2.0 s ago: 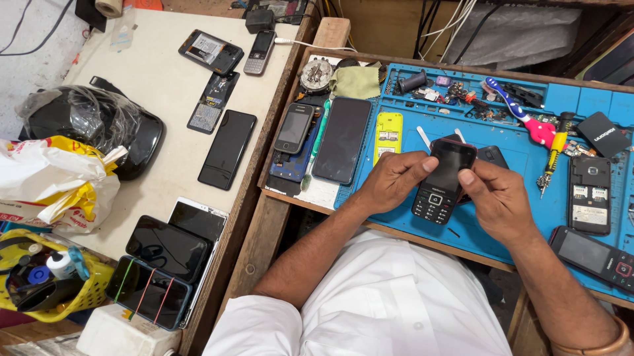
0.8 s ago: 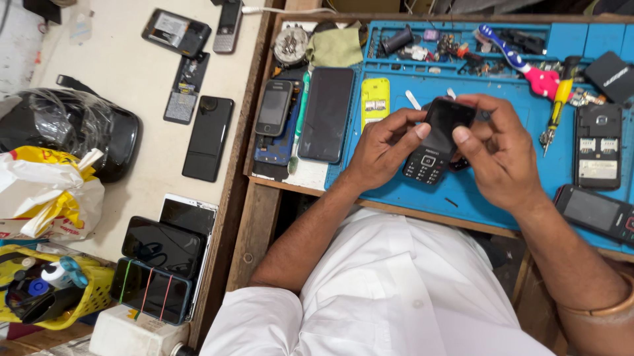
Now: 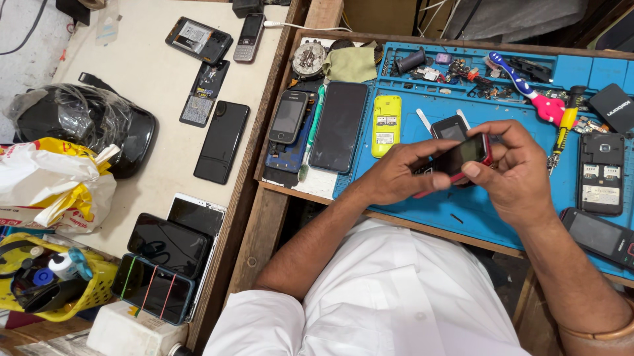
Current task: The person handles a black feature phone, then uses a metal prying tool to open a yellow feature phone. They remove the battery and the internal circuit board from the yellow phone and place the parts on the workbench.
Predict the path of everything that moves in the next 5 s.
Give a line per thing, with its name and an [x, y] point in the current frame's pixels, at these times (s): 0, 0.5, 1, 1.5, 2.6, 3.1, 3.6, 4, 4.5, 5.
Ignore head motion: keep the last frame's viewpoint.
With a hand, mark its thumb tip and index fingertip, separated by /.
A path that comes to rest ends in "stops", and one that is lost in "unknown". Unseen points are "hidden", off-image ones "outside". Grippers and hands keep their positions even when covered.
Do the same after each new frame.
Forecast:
black feature phone with red trim: [452, 163] [452, 154] [450, 156] [451, 157] [454, 153] [453, 157] [453, 152] [450, 150] [457, 154] [460, 157]
left hand: [448, 184]/[461, 147] [442, 167]/[459, 135] [437, 156]/[456, 150] [437, 155]/[454, 148] [442, 159]/[451, 133] [445, 161]/[445, 140] [457, 186]/[452, 121] [453, 181]/[448, 118] [450, 188]/[456, 125] [455, 191]/[461, 134]
right hand: [467, 166]/[477, 135] [477, 153]/[477, 129] [479, 149]/[480, 141] [480, 149]/[479, 141] [486, 142]/[489, 143] [489, 144]/[492, 144] [488, 144]/[493, 149] [484, 148]/[486, 139] [455, 169]/[466, 124] [454, 168]/[478, 136]

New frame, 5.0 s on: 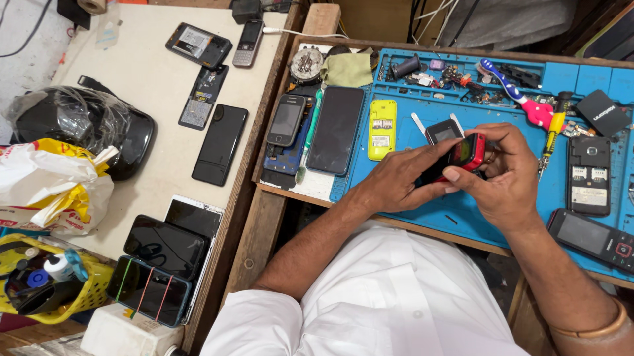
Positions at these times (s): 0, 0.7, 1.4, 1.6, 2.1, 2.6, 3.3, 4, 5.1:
black feature phone with red trim: [456, 159] [413, 120] [431, 125] [441, 142] [467, 149] [459, 145] [459, 134] [480, 141] [473, 165]
yellow feature phone: [382, 130] [382, 130] [382, 130] [382, 130] [382, 130] [386, 129] [402, 136] [402, 145] [375, 135]
black keypad phone with red button ring: [447, 136] [447, 136] [447, 136] [447, 136] [447, 136] [447, 136] [439, 166] [437, 170] [375, 159]
plain black rounded phone: hidden [490, 166] [497, 157] [505, 146] [513, 139] stops
left hand: [451, 192]/[457, 137] [423, 141]/[401, 102] [424, 143]/[416, 114] [433, 156]/[430, 132] [458, 200]/[452, 154] [409, 164]/[397, 125] [401, 158]/[408, 129] [405, 163]/[396, 110] [398, 131]/[378, 83]
right hand: [450, 170]/[473, 139] [499, 137]/[501, 118] [492, 176]/[502, 134] [494, 158]/[513, 127] [467, 184]/[491, 147] [440, 207]/[457, 150] [438, 179]/[440, 143] [439, 201]/[454, 168] [461, 149]/[467, 144]

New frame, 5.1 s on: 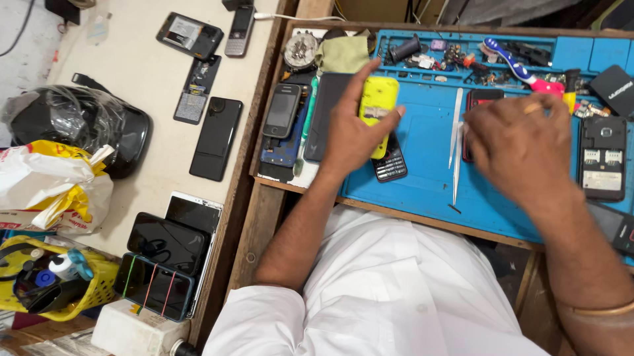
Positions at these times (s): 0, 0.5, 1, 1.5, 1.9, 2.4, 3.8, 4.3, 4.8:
yellow feature phone: [375, 116] [431, 150] [420, 146] [407, 179] [413, 189] [410, 193] [409, 205] stops
flat metal prying tweezers: [456, 127] [456, 127] [458, 124] [459, 107] [477, 94] [484, 103] [480, 123] [483, 122] [470, 113]
left hand: [401, 111]/[378, 60] [445, 144]/[431, 94] [435, 147]/[429, 98] [443, 147]/[433, 133] [461, 155]/[458, 152] [454, 156]/[447, 173] [459, 164]/[444, 186] [453, 157]/[443, 184] [454, 151]/[441, 181]
right hand: [468, 128]/[475, 122] [456, 121]/[472, 110] [454, 113]/[474, 112] [462, 95]/[462, 96] [492, 83]/[489, 84] [464, 131]/[459, 113] [467, 125]/[454, 117] [463, 122]/[455, 120] [501, 90]/[483, 86]

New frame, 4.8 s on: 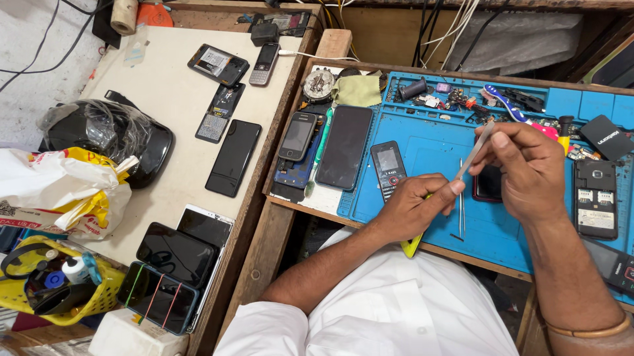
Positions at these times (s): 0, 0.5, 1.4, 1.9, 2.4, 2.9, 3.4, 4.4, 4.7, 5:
yellow feature phone: [416, 229] [416, 239] [415, 221] [390, 196] [394, 180] [416, 168] [441, 145] [419, 145] [404, 135] [403, 135]
flat metal prying tweezers: [474, 152] [480, 165] [510, 134] [425, 184] [454, 152] [465, 146] [475, 140] [508, 148] [493, 169] [481, 175]
left hand: [458, 186]/[445, 213] [462, 196]/[448, 223] [462, 193]/[461, 192] [403, 209]/[402, 172] [413, 133]/[413, 133] [426, 119]/[424, 116] [435, 150]/[440, 141] [410, 144]/[418, 137] [382, 132]/[410, 122] [380, 132]/[408, 123]
right hand: [500, 135]/[483, 131] [487, 141]/[464, 146] [514, 134]/[496, 147] [431, 194]/[426, 199] [452, 164]/[435, 162] [420, 185]/[429, 175] [460, 154]/[449, 162] [496, 145]/[486, 140] [473, 161]/[467, 158] [459, 165]/[454, 163]

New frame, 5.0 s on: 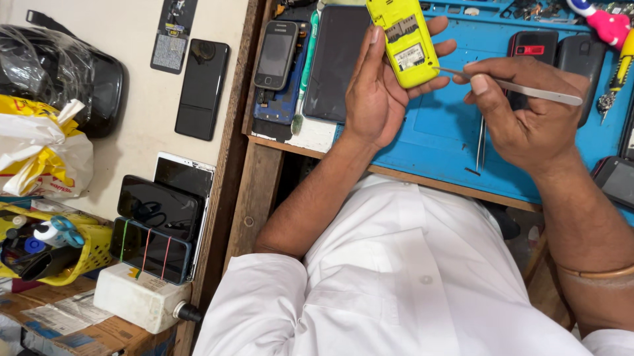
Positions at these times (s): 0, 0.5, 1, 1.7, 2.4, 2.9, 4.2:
yellow feature phone: [403, 35] [407, 39] [415, 42] [441, 63] [441, 72] [444, 69] [454, 75]
flat metal prying tweezers: [510, 86] [519, 73] [538, 68] [573, 62] [566, 68] [578, 61] [577, 88]
left hand: [371, 35]/[410, 15] [372, 37]/[417, 16] [384, 40]/[427, 22] [420, 55]/[453, 51] [431, 62]/[456, 60] [424, 53]/[460, 50] [434, 63]/[471, 57]
right hand: [479, 74]/[472, 71] [485, 65]/[477, 63] [511, 63]/[497, 65] [540, 56]/[530, 40] [523, 47]/[517, 40] [532, 39]/[529, 30] [509, 52]/[519, 43]

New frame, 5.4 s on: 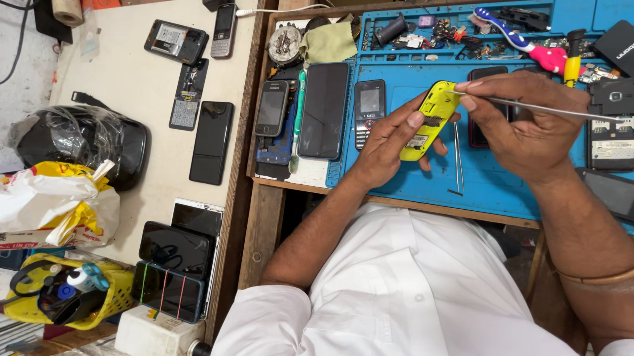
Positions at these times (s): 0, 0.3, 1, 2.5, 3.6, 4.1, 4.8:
yellow feature phone: [429, 121] [434, 123] [431, 124] [386, 99] [390, 98] [395, 102] [405, 100]
flat metal prying tweezers: [533, 106] [530, 117] [525, 102] [449, 131] [423, 137] [428, 140] [440, 147]
left hand: [415, 118]/[436, 89] [423, 118]/[442, 89] [423, 118]/[442, 94] [402, 88]/[386, 61] [396, 89]/[398, 72] [397, 90]/[406, 74] [412, 99]/[400, 56]
right hand: [465, 97]/[475, 88] [464, 99]/[471, 91] [464, 96]/[469, 91] [410, 149]/[411, 137] [406, 146]/[403, 129] [411, 146]/[414, 131] [413, 153]/[412, 136]

